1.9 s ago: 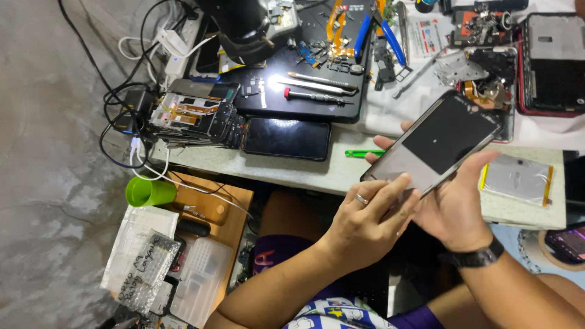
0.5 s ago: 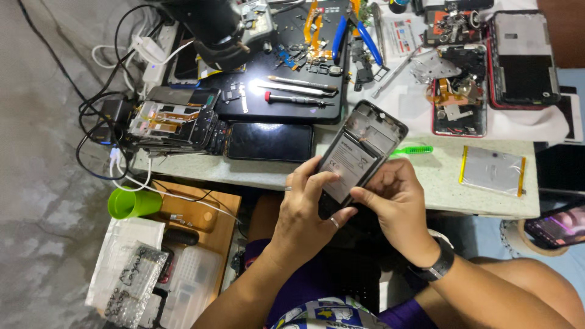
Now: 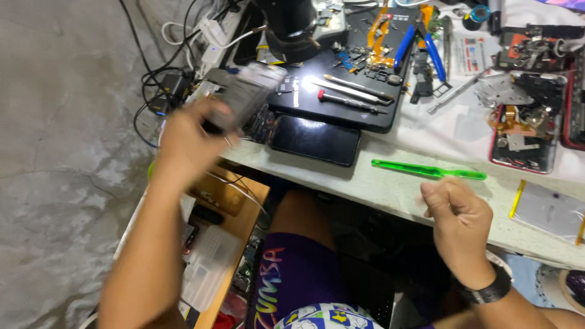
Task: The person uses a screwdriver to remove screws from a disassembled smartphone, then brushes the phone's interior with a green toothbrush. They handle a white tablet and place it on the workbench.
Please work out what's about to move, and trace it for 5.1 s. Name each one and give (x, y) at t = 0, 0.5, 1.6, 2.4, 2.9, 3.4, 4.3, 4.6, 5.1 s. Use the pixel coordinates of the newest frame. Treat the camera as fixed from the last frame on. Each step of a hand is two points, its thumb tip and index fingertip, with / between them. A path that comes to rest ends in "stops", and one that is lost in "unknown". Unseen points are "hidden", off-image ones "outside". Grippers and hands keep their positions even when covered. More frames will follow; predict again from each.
gray and black phone frame with battery: (243, 97) (240, 42) (221, 58) stops
green toothbrush: (428, 171) (428, 171) (428, 171) (428, 171) (428, 171) (428, 171) (428, 171) (399, 169) (406, 170)
white tablet: hidden hidden hidden hidden hidden hidden hidden (562, 271) (464, 246)
left hand: (234, 138)/(224, 112) (239, 70)/(224, 54) (387, 165)/(394, 167) (400, 244)/(406, 234) (321, 298)/(325, 293) (325, 315)/(329, 312) (380, 218)/(390, 210) (381, 181)/(390, 175) (354, 175)/(353, 164)
right hand: (427, 189)/(427, 207) (425, 178)/(434, 169) (428, 176)/(433, 174) (582, 270)/outside (571, 274)/outside (554, 278)/(569, 284) (538, 279)/(557, 284) (535, 281)/(554, 285) (508, 280)/(514, 277)

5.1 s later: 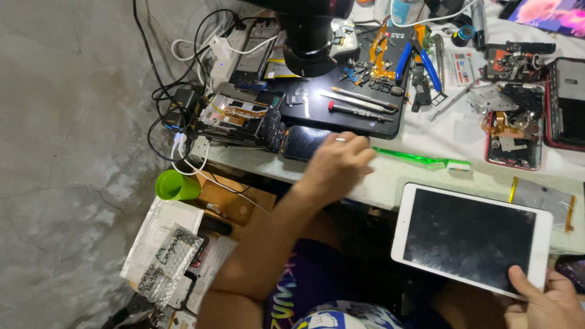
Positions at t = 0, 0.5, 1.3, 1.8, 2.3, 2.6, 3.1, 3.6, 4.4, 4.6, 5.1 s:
white tablet: (471, 239) (451, 222) (447, 221) (447, 221) (446, 221) (446, 221) (445, 222) (444, 221) (447, 225) (450, 222) (448, 219)
black smartphone screen assembly: (315, 145) (323, 153) (327, 131) (330, 134) (328, 139) (328, 143) (331, 141) (346, 142) (339, 125) (334, 147) (332, 149)
left hand: (368, 170)/(368, 159) (320, 156)/(323, 142) (325, 114)/(326, 112) (328, 111)/(334, 107) (322, 117)/(335, 112) (321, 119)/(337, 118) (330, 143)/(335, 122) (322, 124)/(363, 144) (328, 161)/(344, 108) (319, 170)/(340, 122) (319, 164)/(339, 134)
right hand: (516, 270)/(521, 267) (505, 254)/(506, 248) (496, 251)/(498, 241) (497, 251)/(498, 243) (495, 252)/(499, 242) (493, 252)/(498, 241) (492, 253)/(495, 243) (492, 252)/(495, 240) (495, 256)/(498, 243) (497, 254)/(501, 242) (494, 252)/(497, 238)

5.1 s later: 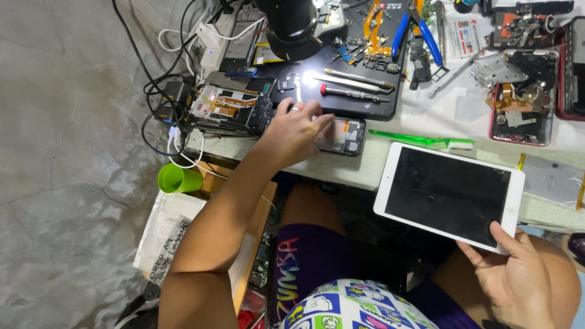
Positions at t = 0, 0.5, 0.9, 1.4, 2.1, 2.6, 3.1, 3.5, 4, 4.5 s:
green toothbrush: (421, 140) (421, 140) (431, 131) (321, 63) (320, 86) stops
white tablet: (449, 196) (445, 196) (442, 194) (440, 192) (442, 181) (449, 149) (438, 124) (438, 123) (436, 126) (424, 121)
left hand: (314, 147)/(332, 115) (380, 150)/(380, 145) (402, 129)/(406, 127) (314, 85)/(315, 83) (409, 213)/(413, 193) (376, 150)/(376, 128) (392, 137)/(386, 106) (392, 138)/(387, 108) (392, 137)/(388, 107) (385, 139)/(378, 109)
right hand: (496, 227)/(499, 212) (491, 227)/(493, 216) (488, 226)/(491, 217) (483, 225)/(493, 212) (484, 219)/(502, 193) (493, 191)/(516, 166) (456, 171)/(493, 145) (447, 175)/(494, 135) (474, 175)/(491, 141) (399, 175)/(470, 120)

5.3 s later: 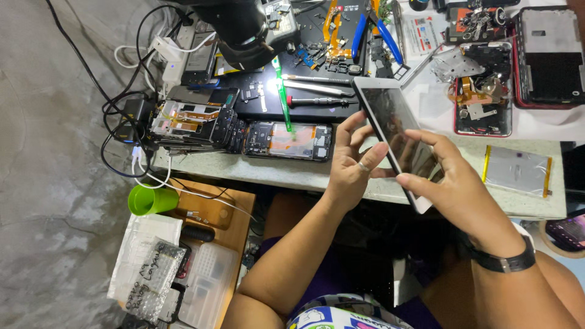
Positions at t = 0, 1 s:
left hand: (381, 148)/(364, 114) (368, 161)/(331, 118)
right hand: (401, 181)/(409, 136) (389, 193)/(406, 136)

